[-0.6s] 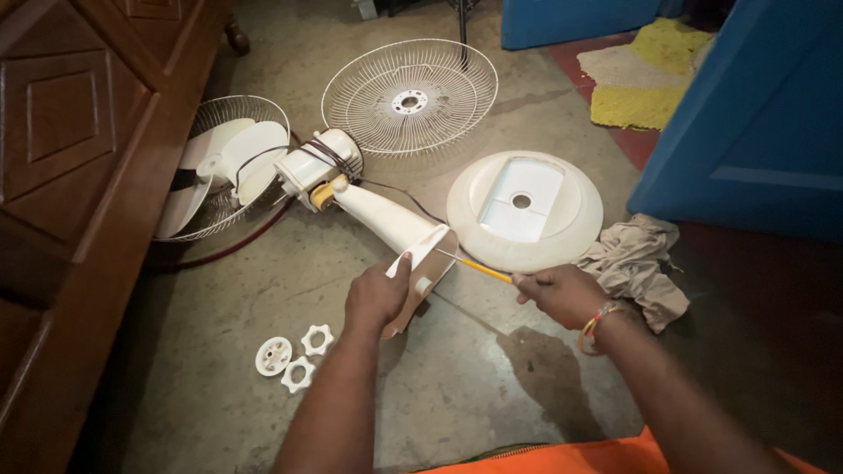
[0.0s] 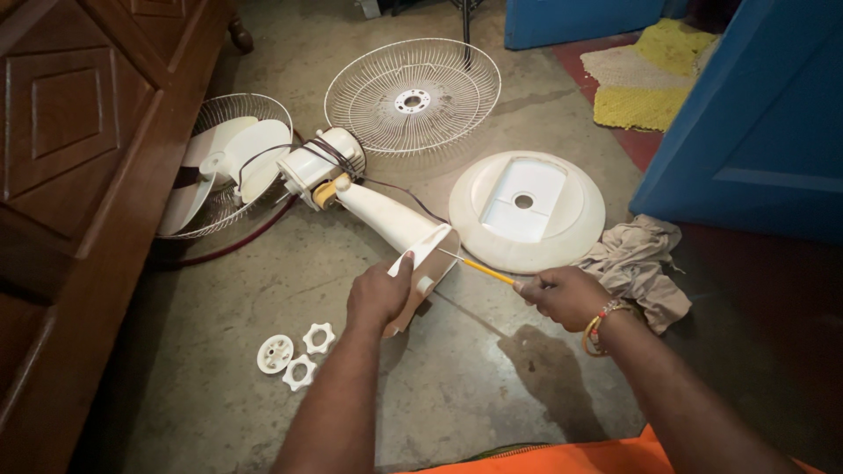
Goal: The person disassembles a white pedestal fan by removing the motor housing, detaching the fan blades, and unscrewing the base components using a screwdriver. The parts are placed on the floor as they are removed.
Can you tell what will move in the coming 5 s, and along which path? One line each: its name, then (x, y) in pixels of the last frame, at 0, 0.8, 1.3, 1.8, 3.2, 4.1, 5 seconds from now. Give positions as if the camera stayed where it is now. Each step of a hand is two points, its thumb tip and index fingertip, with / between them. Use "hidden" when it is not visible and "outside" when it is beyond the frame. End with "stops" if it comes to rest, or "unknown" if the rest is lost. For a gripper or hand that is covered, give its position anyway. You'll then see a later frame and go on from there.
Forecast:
right hand: (513, 285)/(529, 306) (521, 288)/(524, 318) (513, 293)/(533, 313) (514, 305)/(535, 310) (520, 270)/(521, 309) (515, 300)/(533, 309) (511, 301)/(522, 325)

